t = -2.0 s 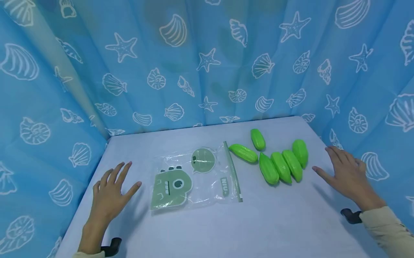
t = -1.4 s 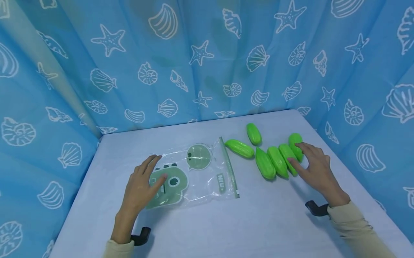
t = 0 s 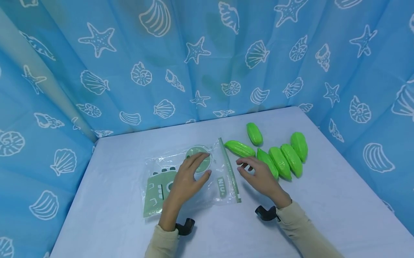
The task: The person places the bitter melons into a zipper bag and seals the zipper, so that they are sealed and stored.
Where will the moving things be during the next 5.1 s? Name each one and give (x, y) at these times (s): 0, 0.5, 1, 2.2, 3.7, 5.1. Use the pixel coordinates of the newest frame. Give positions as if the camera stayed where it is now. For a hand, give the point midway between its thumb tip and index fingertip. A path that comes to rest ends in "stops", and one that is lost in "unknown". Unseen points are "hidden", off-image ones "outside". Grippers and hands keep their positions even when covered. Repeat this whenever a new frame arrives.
clear zipper bag with green dinosaur print: (190, 179) (190, 179) (190, 179) (190, 180) (186, 180) (181, 177)
left hand: (213, 161) (217, 160) (218, 163) (236, 166) (208, 159) (212, 161)
right hand: (239, 163) (235, 159) (233, 162) (234, 164) (231, 165) (250, 145)

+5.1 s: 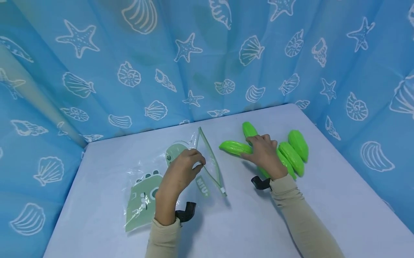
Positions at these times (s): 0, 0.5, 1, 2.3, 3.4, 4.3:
green bitter melon: (236, 148) (236, 148) (237, 141) (220, 149) (213, 151) (207, 156)
right hand: (246, 146) (247, 149) (249, 143) (233, 149) (224, 150) (215, 155)

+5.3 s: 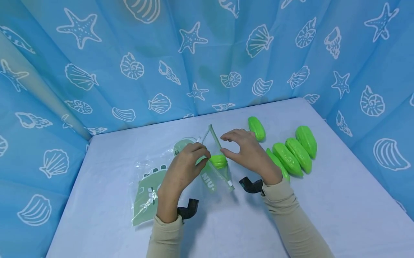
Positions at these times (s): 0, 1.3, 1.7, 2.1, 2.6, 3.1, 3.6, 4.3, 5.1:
green bitter melon: (278, 166) (278, 166) (278, 166) (278, 166) (271, 166) (267, 164) (255, 145) (245, 134) (228, 137)
right hand: (224, 144) (267, 128) (268, 138) (266, 148) (266, 154) (263, 145) (265, 128) (262, 122) (246, 127)

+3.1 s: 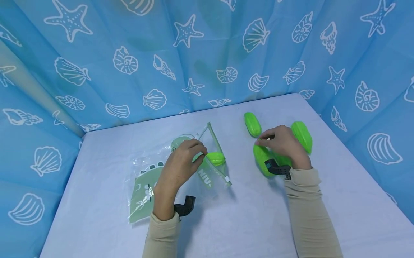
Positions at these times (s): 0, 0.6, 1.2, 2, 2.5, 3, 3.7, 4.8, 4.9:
green bitter melon: (264, 159) (251, 140) (241, 129) (224, 132) (216, 139) (212, 142) (208, 145) stops
right hand: (259, 141) (261, 123) (258, 118) (242, 122) (232, 129) (226, 133) (220, 137) (240, 126) (246, 124)

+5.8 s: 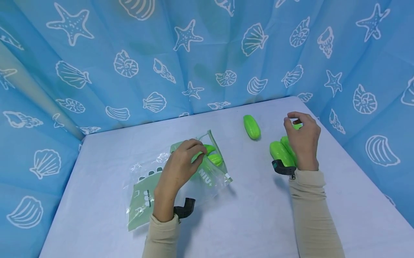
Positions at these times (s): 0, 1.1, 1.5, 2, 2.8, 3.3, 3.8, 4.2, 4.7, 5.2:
green bitter melon: (299, 129) (299, 129) (299, 129) (299, 129) (297, 137) (303, 122) (282, 118) (265, 122) (244, 131) (235, 140)
right hand: (287, 116) (303, 127) (302, 130) (303, 131) (304, 137) (306, 125) (285, 123) (269, 126) (252, 135) (242, 142)

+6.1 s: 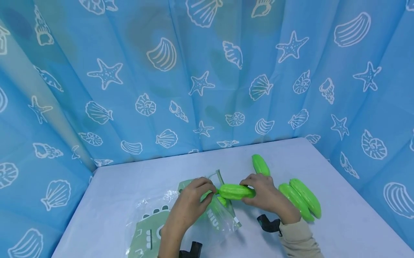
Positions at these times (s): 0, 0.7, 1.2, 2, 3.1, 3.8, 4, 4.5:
green bitter melon: (236, 192) (230, 195) (227, 196) (222, 195) stops
right hand: (243, 190) (235, 193) (229, 194) (222, 193) (293, 173) (307, 190) (309, 190) (311, 185)

